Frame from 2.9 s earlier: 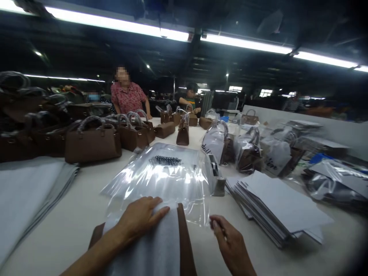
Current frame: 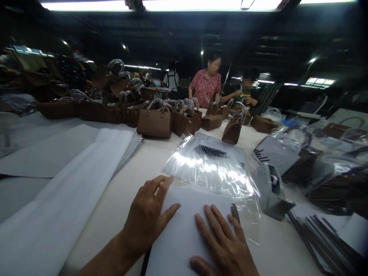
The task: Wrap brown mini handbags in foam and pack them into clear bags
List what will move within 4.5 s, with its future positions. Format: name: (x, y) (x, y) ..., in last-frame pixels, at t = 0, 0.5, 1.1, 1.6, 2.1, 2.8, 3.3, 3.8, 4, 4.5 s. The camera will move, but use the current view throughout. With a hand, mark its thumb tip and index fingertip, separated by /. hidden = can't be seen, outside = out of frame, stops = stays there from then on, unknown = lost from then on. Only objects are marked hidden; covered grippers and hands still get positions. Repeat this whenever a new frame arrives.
white paper card: (190, 234) (202, 209) (196, 210) (188, 201) (188, 201) (188, 201) (188, 201) (188, 201) (188, 201) hidden
clear plastic bag: (212, 169) (214, 162) (212, 167) (213, 163) (210, 164) (209, 166) (208, 161) (209, 162) (207, 161) (197, 160)
left hand: (179, 203)/(176, 181) (201, 221)/(201, 191) (187, 184)/(189, 172) (177, 163)/(179, 165) unknown
right hand: (194, 259)/(196, 218) (206, 185)/(206, 180) (204, 175)/(206, 179) (207, 178)/(212, 180) (213, 169)/(213, 171) (203, 179)/(205, 177) (211, 160)/(212, 165) (202, 169)/(203, 168) (195, 168)/(197, 162) (197, 153)/(198, 159)

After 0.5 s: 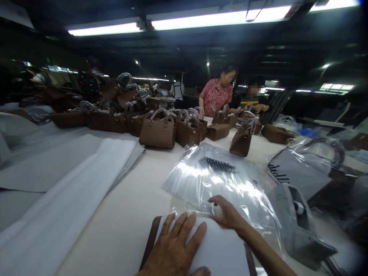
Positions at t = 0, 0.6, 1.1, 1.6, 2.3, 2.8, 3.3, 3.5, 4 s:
white paper card: (207, 249) (197, 254) (188, 238) (188, 238) (188, 238) (188, 238) (188, 238) (188, 238) hidden
clear plastic bag: (221, 182) (220, 187) (221, 184) (217, 184) (216, 186) (214, 180) (215, 181) (213, 181) (202, 180)
left hand: (204, 273)/(205, 226) (186, 218)/(190, 200) (178, 181)/(180, 183) unknown
right hand: (212, 212)/(212, 204) (210, 198)/(213, 202) (213, 203)/(220, 205) (221, 191)/(220, 193) (209, 201)/(211, 199) (218, 180)/(219, 185) (207, 190)/(209, 189) (199, 189)/(202, 181) (201, 172)/(202, 179)

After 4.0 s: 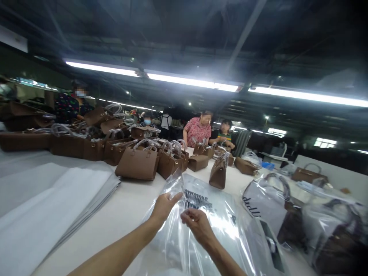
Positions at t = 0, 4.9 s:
clear plastic bag: (184, 222) (141, 237)
left hand: (181, 192)/(171, 202) (144, 269)/(149, 247)
right hand: (184, 213)/(184, 222) (228, 249)/(219, 232)

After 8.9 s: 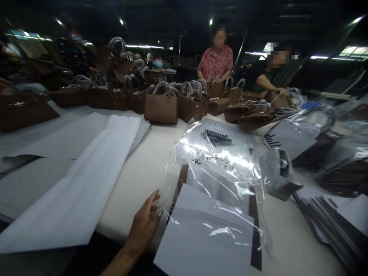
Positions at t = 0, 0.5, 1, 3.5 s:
brown mini handbag: (216, 207) (216, 207) (216, 207) (206, 161)
white foam sheet: (217, 184) (217, 184) (217, 184) (206, 164)
white paper card: (207, 234) (214, 210) (218, 196) hidden
clear plastic bag: (213, 195) (210, 198) (209, 197) (211, 166)
left hand: (163, 208)/(158, 193) (155, 213)/(156, 201) (185, 237)/(190, 223) (223, 141)/(206, 147)

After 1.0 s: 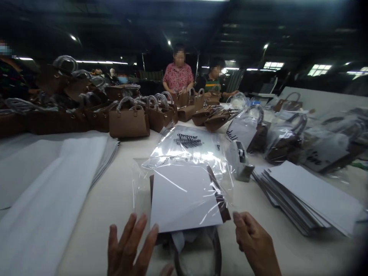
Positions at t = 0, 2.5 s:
brown mini handbag: (190, 205) (174, 166)
white foam sheet: (185, 236) (169, 170)
clear plastic bag: (184, 201) (176, 170)
left hand: (159, 250)/(155, 231) (179, 147)/(170, 154)
right hand: (231, 216)/(234, 234) (232, 195)/(225, 184)

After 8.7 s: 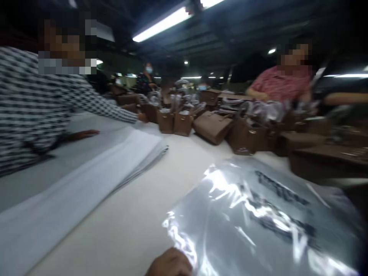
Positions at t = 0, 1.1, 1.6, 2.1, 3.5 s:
white foam sheet: (81, 192) (81, 192) (184, 220) outside (224, 203)

